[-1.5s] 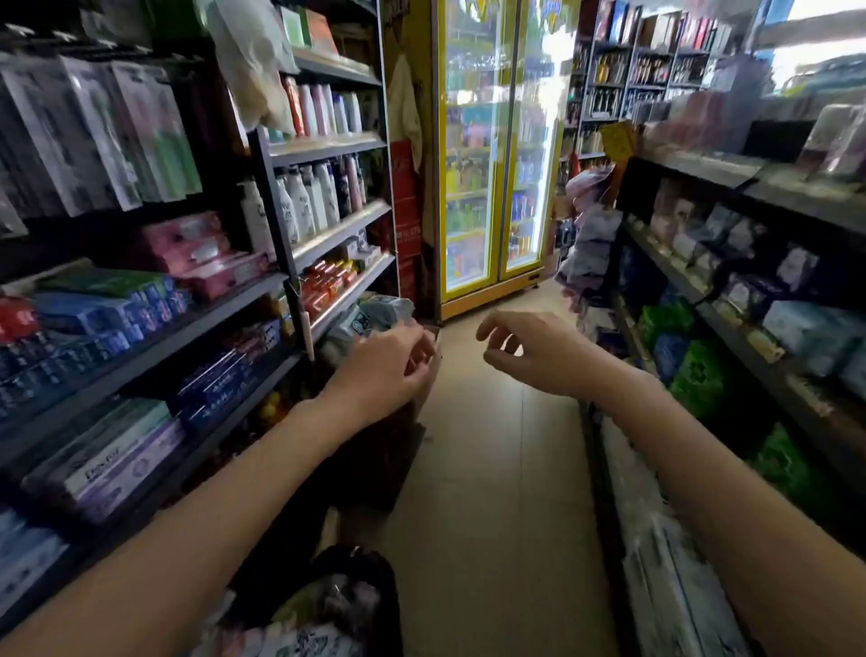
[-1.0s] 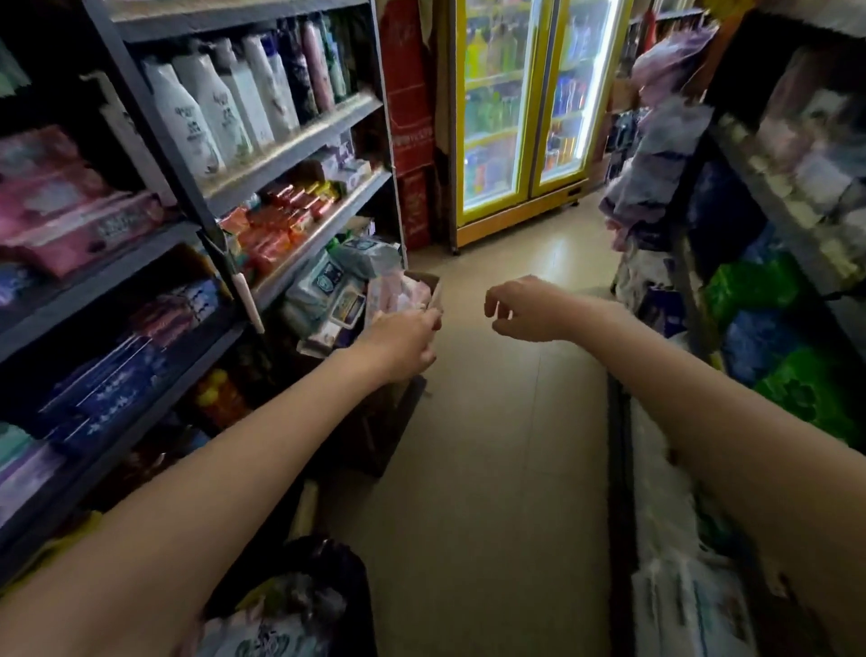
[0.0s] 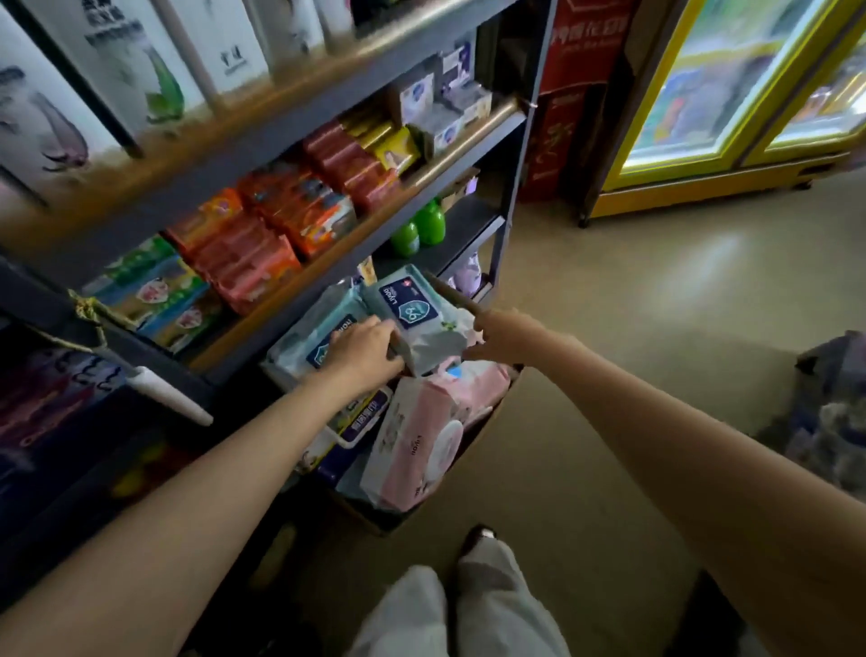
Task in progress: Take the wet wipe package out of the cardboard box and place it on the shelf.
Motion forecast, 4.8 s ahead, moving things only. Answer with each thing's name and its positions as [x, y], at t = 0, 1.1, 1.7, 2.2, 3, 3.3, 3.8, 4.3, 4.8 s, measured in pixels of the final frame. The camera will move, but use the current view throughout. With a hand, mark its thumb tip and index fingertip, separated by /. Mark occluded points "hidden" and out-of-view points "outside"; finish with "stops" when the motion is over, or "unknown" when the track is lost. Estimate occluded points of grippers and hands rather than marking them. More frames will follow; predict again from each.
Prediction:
teal Liyou wet wipe pack: [419, 318] outside hidden hidden hidden hidden hidden hidden hidden
pink wet wipe pack: hidden hidden hidden hidden hidden hidden hidden [572, 247] [442, 310]
left hand: [404, 353]/[396, 338] outside unknown
right hand: [460, 349]/[471, 331] outside unknown

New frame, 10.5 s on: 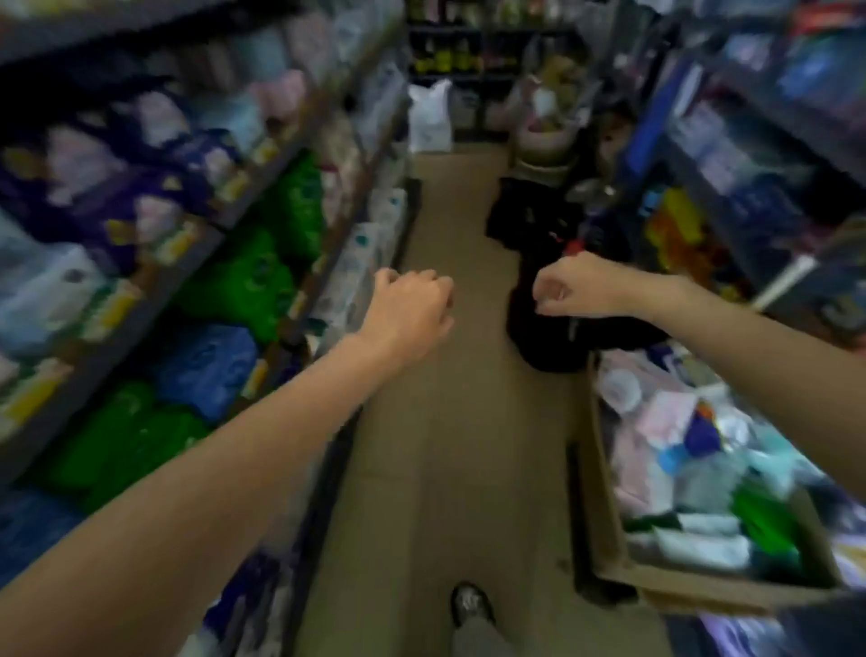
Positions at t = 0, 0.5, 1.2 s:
left hand: [449, 305]/[446, 297] [662, 386]/[652, 378] [612, 390]/[605, 379]
right hand: [535, 307]/[536, 300] [737, 431]/[725, 404] [672, 360]/[666, 363]

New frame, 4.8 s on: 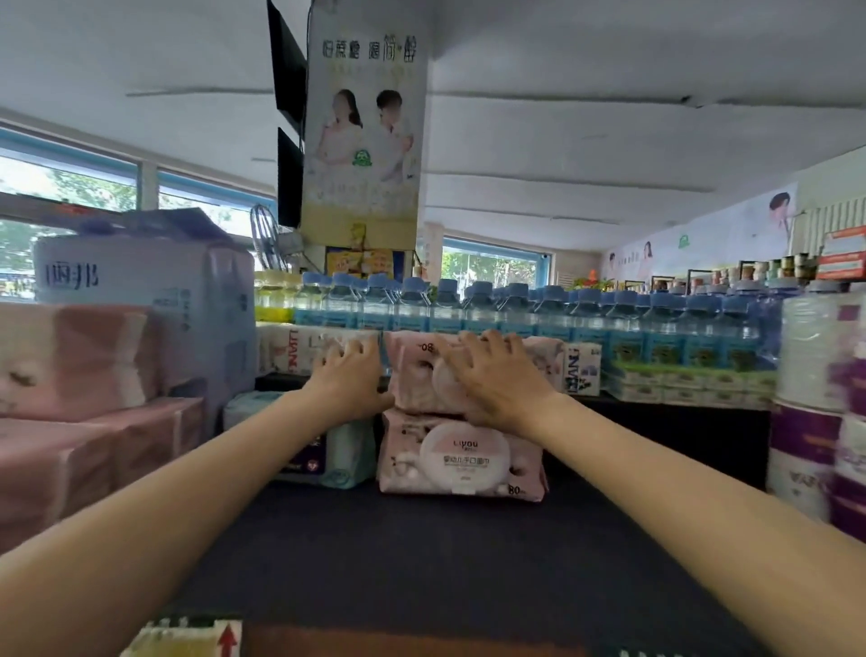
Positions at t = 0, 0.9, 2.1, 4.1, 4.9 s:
pink wet wipe pack: [467, 374] [473, 343] hidden hidden [466, 387]
left hand: [391, 397]/[372, 346] [450, 341]/[459, 277] unknown
right hand: [461, 408]/[433, 328] [515, 309]/[529, 328] unknown

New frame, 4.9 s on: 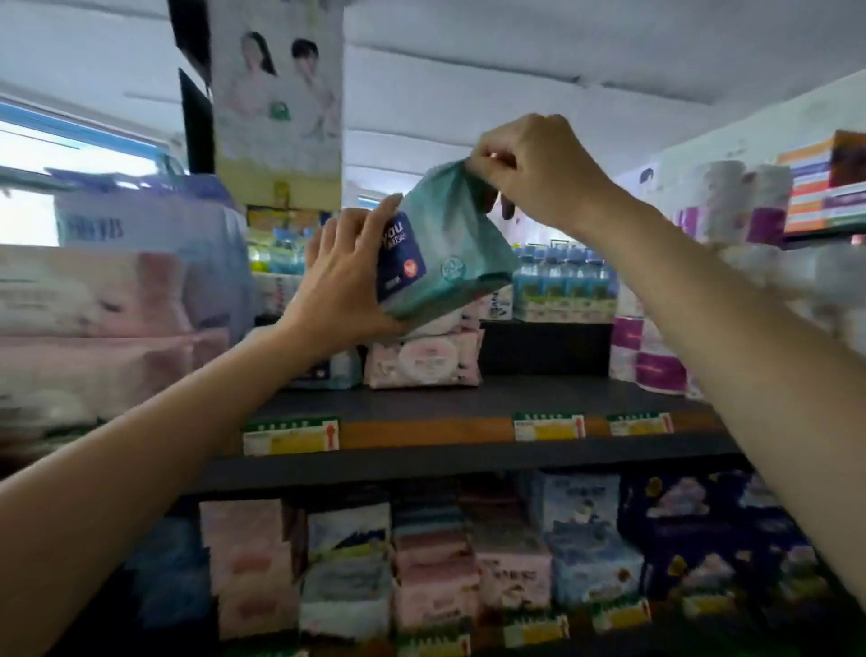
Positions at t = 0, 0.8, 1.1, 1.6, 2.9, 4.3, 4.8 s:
teal Liyou wet wipe pack: [433, 251] [313, 257] [308, 301] [293, 299] stops
left hand: [423, 322]/[393, 196] [284, 317]/[286, 224] [296, 320]/[315, 262] [386, 301]/[395, 279] unknown
right hand: [468, 157]/[468, 181] [318, 262]/[339, 222] [337, 295]/[349, 276] [422, 295]/[430, 284] unknown

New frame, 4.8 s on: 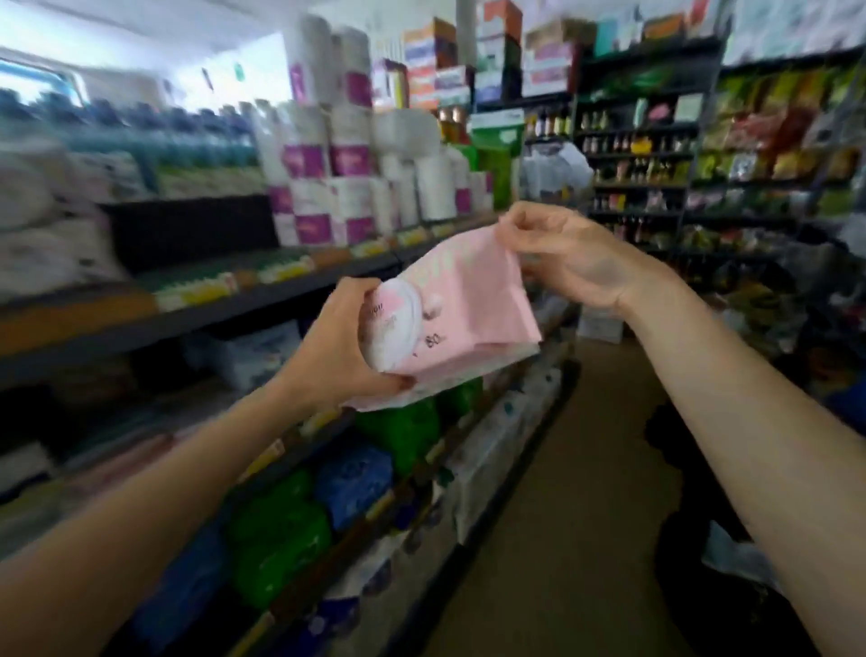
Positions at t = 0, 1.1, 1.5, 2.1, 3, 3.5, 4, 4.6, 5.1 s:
pink wet wipe pack: [440, 318] outside [12, 259] outside hidden hidden hidden hidden hidden
pale green baby wipes multipack: outside outside outside outside outside outside outside outside [696, 581]
left hand: [418, 382]/[395, 295] outside [23, 309]/[20, 219] [262, 317]/[269, 298] outside outside outside outside [657, 605]/[644, 483]
right hand: [491, 233]/[508, 237] [52, 217]/[0, 126] [84, 276]/[35, 220] [296, 311]/[296, 300] outside outside outside outside [693, 492]/[718, 519]

